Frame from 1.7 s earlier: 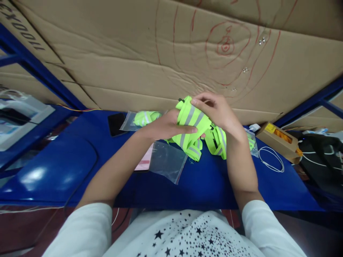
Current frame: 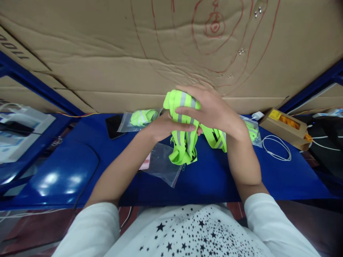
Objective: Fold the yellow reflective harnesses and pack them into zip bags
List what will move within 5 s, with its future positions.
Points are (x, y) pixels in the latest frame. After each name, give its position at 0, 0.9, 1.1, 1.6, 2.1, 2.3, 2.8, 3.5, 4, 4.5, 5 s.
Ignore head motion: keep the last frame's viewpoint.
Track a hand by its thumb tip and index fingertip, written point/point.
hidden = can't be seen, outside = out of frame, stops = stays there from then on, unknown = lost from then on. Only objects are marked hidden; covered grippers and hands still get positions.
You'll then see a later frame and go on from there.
yellow reflective harness: (182, 123) (175, 109) (169, 104) (136, 86) (139, 84) (122, 76) (116, 77) (109, 72) (118, 75) (100, 70) (86, 60)
left hand: (198, 131)/(198, 124) (191, 115)/(188, 99) (184, 104)/(178, 90) (147, 80)/(141, 77) (153, 79)/(143, 76) (139, 72)/(126, 69) (131, 67)/(121, 66) (120, 65)/(114, 63) (121, 64)/(120, 64) (110, 58)/(111, 61) (104, 62)/(90, 60)
right hand: (176, 110)/(172, 89) (181, 78)/(177, 91) (178, 78)/(178, 78) (168, 125)/(160, 125) (169, 130)/(160, 130) (172, 131)/(168, 136) (166, 133)/(165, 136) (170, 132)/(165, 131) (167, 122)/(163, 116) (168, 129)/(161, 118) (168, 103)/(173, 101)

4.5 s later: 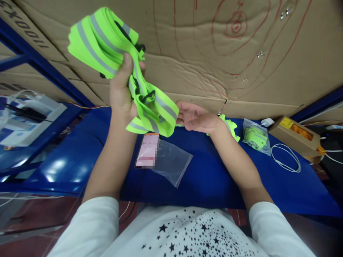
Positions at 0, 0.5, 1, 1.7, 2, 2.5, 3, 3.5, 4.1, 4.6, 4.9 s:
yellow reflective harness: (121, 63) (106, 52) (113, 61) (121, 64) (124, 68) (183, 106) (197, 113) (189, 122) (188, 109) (204, 106) (193, 105)
left hand: (129, 52)/(130, 55) (122, 55)/(109, 52) (129, 61)/(106, 51) (132, 64)/(118, 55) (132, 63)/(126, 60) (199, 109)/(193, 96) (206, 139)/(208, 128) (203, 134)/(202, 124) (200, 122)/(200, 116) (206, 137)/(203, 125) (199, 122)/(200, 108)
right hand: (181, 128)/(173, 116) (179, 102)/(185, 100) (156, 122)/(150, 113) (163, 125)/(158, 128) (162, 135)/(157, 138) (191, 99)/(192, 77) (195, 96)/(198, 82) (188, 102)/(186, 101) (179, 103)/(180, 85) (203, 85)/(203, 91) (192, 84)/(186, 90)

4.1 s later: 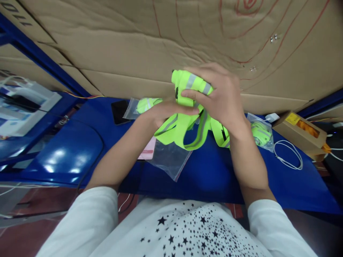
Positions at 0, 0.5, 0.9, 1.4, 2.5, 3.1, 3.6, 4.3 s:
yellow reflective harness: (189, 100) (207, 97) (195, 96) (188, 94) (194, 100) (197, 146) (211, 146) (219, 155)
clear zip bag: (170, 158) (170, 158) (170, 158) (170, 158) (170, 158) (170, 158) (173, 153) (186, 148)
left hand: (202, 115)/(201, 108) (207, 132)/(204, 119) (200, 115)/(202, 100) (198, 114)/(192, 109) (196, 119)/(198, 94) (196, 141)/(188, 140) (196, 168)/(201, 146) (204, 172)/(209, 133)
right hand: (179, 93)/(180, 72) (207, 71)/(207, 78) (194, 71)/(187, 78) (190, 73)/(187, 73) unknown

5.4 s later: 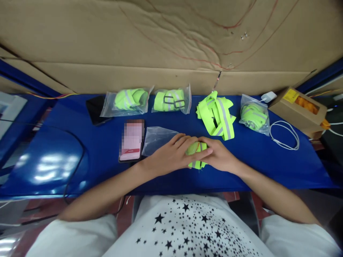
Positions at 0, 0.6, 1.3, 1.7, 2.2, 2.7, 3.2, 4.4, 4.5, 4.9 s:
yellow reflective harness: (197, 154) (188, 144) (188, 148) (194, 152) (185, 159) (188, 159) (185, 164) (171, 142) stops
clear zip bag: (165, 143) (159, 137) (153, 133) (162, 133) (163, 137) (165, 135) (165, 137) (170, 143) stops
left hand: (190, 157)/(208, 148) (182, 143)/(206, 143) (176, 145)/(191, 131) (180, 149)/(194, 139) (178, 150)/(189, 143) (180, 148)/(188, 140) (180, 151)/(189, 142) (191, 163)/(201, 149) (191, 163)/(202, 147) (187, 174)/(197, 139)
right hand: (195, 155)/(193, 146) (187, 145)/(188, 132) (194, 156)/(183, 156) (191, 162)/(178, 167) (186, 177)/(175, 189) (182, 169)/(178, 171) (179, 174)/(177, 174) (184, 166)/(186, 168) (184, 169)/(186, 170) (186, 170)/(174, 155)

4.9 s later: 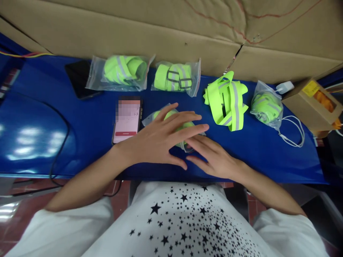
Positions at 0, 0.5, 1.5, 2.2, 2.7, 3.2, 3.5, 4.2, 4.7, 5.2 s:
yellow reflective harness: (176, 127) (185, 142) (189, 147) (188, 144) (186, 144) (187, 147) (189, 148) (189, 159) (189, 158) (189, 160)
clear zip bag: (174, 127) (187, 139) (189, 142) (189, 139) (187, 139) (188, 140) (190, 142) (189, 153) (188, 153) (189, 156)
left hand: (190, 165)/(208, 127) (177, 129)/(192, 103) (190, 129)/(196, 121) (183, 113)/(193, 115) (181, 110)/(191, 113) (188, 121)/(193, 113) (190, 125)/(196, 115) (194, 137)/(198, 122) (188, 124)/(188, 131) (194, 134)/(191, 135)
right hand: (189, 160)/(179, 143) (214, 143)/(210, 136) (212, 120)/(215, 130) (213, 118)/(217, 124) (212, 122)/(218, 125) (209, 124)/(212, 127) (210, 125)/(213, 128) (201, 131)/(205, 134) (199, 132)/(202, 134) (198, 136)/(199, 138)

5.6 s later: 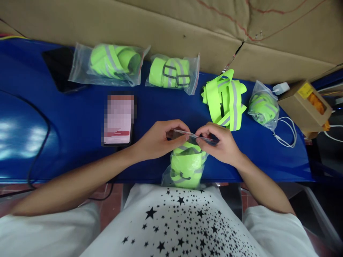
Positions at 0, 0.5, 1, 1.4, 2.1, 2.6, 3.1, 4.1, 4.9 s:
yellow reflective harness: (187, 165) (189, 164) (189, 167) (188, 169) (187, 166) (190, 123) (137, 36) (134, 51) (134, 51)
clear zip bag: (187, 161) (188, 161) (188, 164) (187, 165) (186, 163) (193, 123) (143, 37) (139, 53) (139, 53)
yellow reflective harness: (225, 100) (225, 100) (225, 100) (225, 100) (225, 100) (225, 100) (225, 100) (225, 99) (249, 116)
left hand: (192, 137)/(189, 136) (190, 134)/(187, 138) (189, 136)/(189, 137) (191, 141)/(190, 140) (186, 132)/(194, 133) (173, 120)/(175, 89) (75, 66)/(75, 47) (96, 66)/(100, 61) (183, 141)/(196, 120)
right hand: (197, 139)/(197, 138) (197, 139)/(198, 139) (195, 140)/(197, 140) (194, 143)/(194, 141) (199, 142)/(199, 141) (216, 122)/(210, 125) (176, 41)/(171, 53) (234, 100)/(231, 95) (278, 87)/(273, 83)

